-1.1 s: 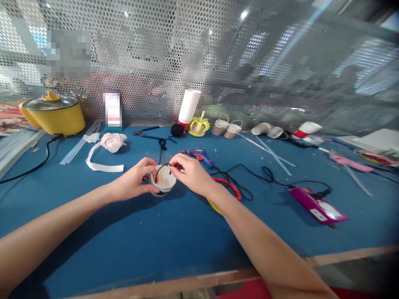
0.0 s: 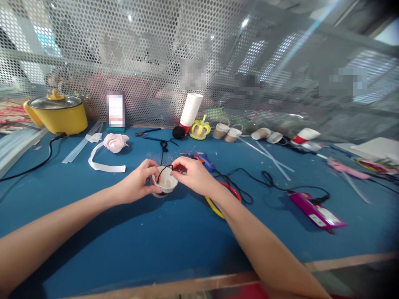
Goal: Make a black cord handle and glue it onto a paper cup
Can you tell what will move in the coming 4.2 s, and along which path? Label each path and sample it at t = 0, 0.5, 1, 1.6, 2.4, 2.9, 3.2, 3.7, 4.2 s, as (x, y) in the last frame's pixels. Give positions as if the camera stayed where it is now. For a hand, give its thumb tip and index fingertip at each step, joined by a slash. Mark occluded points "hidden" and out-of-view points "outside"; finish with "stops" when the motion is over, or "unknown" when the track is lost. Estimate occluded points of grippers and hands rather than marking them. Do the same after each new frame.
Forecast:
black-wrapped paper cup with cord handle: (164, 182) (164, 182) (164, 182) (164, 181) (166, 177) (166, 178) (166, 177) (166, 173) (163, 166)
left hand: (162, 189)/(158, 185) (162, 188)/(158, 184) (162, 187)/(158, 184) (162, 188)/(157, 183) (160, 186)/(160, 185) (161, 188)/(161, 187) (162, 187)/(160, 186) (161, 183)/(160, 183) (159, 177)/(156, 177)
right hand: (173, 172)/(172, 171) (172, 169)/(174, 172) (173, 169)/(174, 172) (169, 170)/(170, 168) (173, 169)/(171, 169) (175, 168)/(172, 169) (176, 168)/(172, 169) (178, 164)/(174, 166) (174, 156)/(169, 159)

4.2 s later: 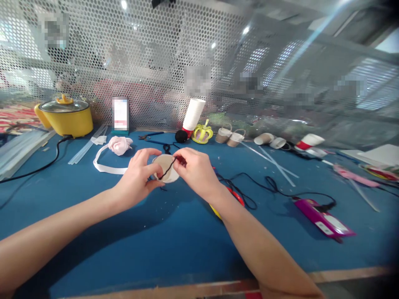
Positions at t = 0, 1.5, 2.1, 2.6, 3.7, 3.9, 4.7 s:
left hand: (162, 179)/(160, 179) (160, 182)/(156, 179) (160, 182)/(160, 184) (158, 181)/(158, 182) (156, 178)/(155, 181) (157, 179)/(155, 182) (156, 182)/(154, 186)
right hand: (178, 159)/(173, 162) (173, 166)/(176, 162) (177, 168)/(177, 171) (174, 167)/(171, 167) (178, 165)/(177, 168) stops

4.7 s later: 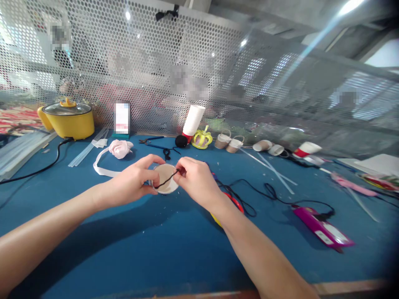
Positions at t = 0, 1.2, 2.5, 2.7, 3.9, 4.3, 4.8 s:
left hand: (156, 187)/(154, 191) (155, 189)/(154, 189) (156, 190)/(154, 188) (157, 189)/(155, 188) (159, 193)/(163, 189) (160, 194)/(159, 192) (159, 196)/(158, 194)
right hand: (178, 172)/(178, 175) (173, 171)/(171, 174) (168, 173)/(169, 172) (173, 169)/(173, 170) (172, 173)/(172, 177) stops

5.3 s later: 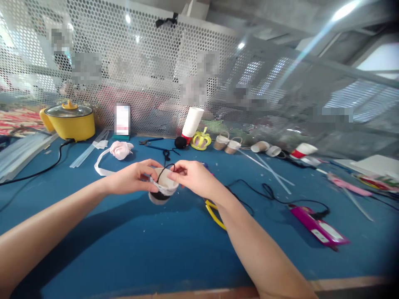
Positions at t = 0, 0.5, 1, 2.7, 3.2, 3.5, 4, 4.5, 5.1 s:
black-wrapped paper cup with cord handle: (163, 185) (166, 183) (165, 184) (219, 144) (215, 138) stops
red and white paper cup: hidden hidden hidden hidden hidden hidden hidden (195, 113) (148, 152)
left hand: (158, 190)/(154, 189) (160, 192)/(168, 166) (167, 199)/(168, 172) (160, 184)/(163, 183) (159, 184)/(162, 182) (159, 184)/(162, 182) (159, 183)/(162, 183) (160, 184)/(163, 183) (178, 194)/(188, 173)
right hand: (167, 174)/(170, 175) (177, 162)/(177, 167) (174, 163)/(176, 172) (223, 137)/(226, 135) (216, 135)/(219, 134) (220, 130)/(221, 129) (196, 114)/(198, 115) (198, 109)/(199, 112) (143, 161)/(142, 164)

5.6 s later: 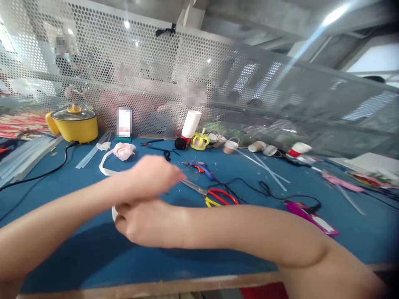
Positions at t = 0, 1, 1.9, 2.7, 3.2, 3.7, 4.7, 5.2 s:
red and white paper cup: (144, 157) (129, 172) (156, 188) (156, 188) (156, 188) (156, 182) (156, 171) (158, 183)
long black cord: (167, 154) (149, 181) (165, 149) (168, 142) (170, 146) (164, 157) stops
blue hot glue gun: (201, 168) (201, 168) (201, 168) (201, 168) (201, 168) (201, 168) (200, 167) (209, 154)
left hand: (177, 174)/(163, 178) (139, 165)/(135, 168) (162, 158)/(162, 146) (156, 150)/(156, 147) (152, 140)/(156, 132) unknown

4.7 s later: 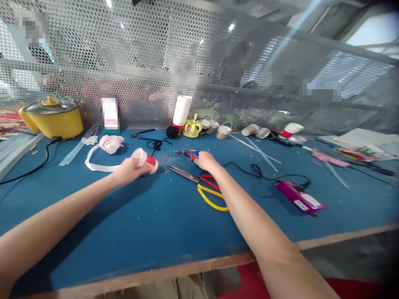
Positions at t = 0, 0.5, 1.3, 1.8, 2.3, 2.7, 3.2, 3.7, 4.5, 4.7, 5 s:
red and white paper cup: (146, 162) (148, 174) (143, 175) (143, 175) (144, 175) (143, 175) (144, 173) (144, 166) (144, 163) (144, 164) (144, 160)
blue hot glue gun: (192, 154) (199, 141) (180, 175) (181, 176) (182, 175) (181, 174) (182, 169) (186, 166) (187, 164) (189, 161) (190, 160)
left hand: (151, 170)/(146, 173) (151, 171)/(151, 172) (145, 172)/(146, 172) (145, 172)/(146, 171) (145, 172)/(146, 172) (145, 172)/(146, 171) (145, 169)/(146, 168) (144, 162)/(148, 162) (144, 159)/(146, 159) stops
right hand: (195, 160)/(194, 158) (194, 151)/(193, 149) (175, 184)/(182, 190) (176, 184)/(184, 191) (177, 183)/(186, 191) (177, 182)/(182, 188) (176, 179)/(183, 188) (178, 174)/(185, 186) (180, 172)/(183, 184) (181, 169)/(183, 180) (182, 168)/(183, 179)

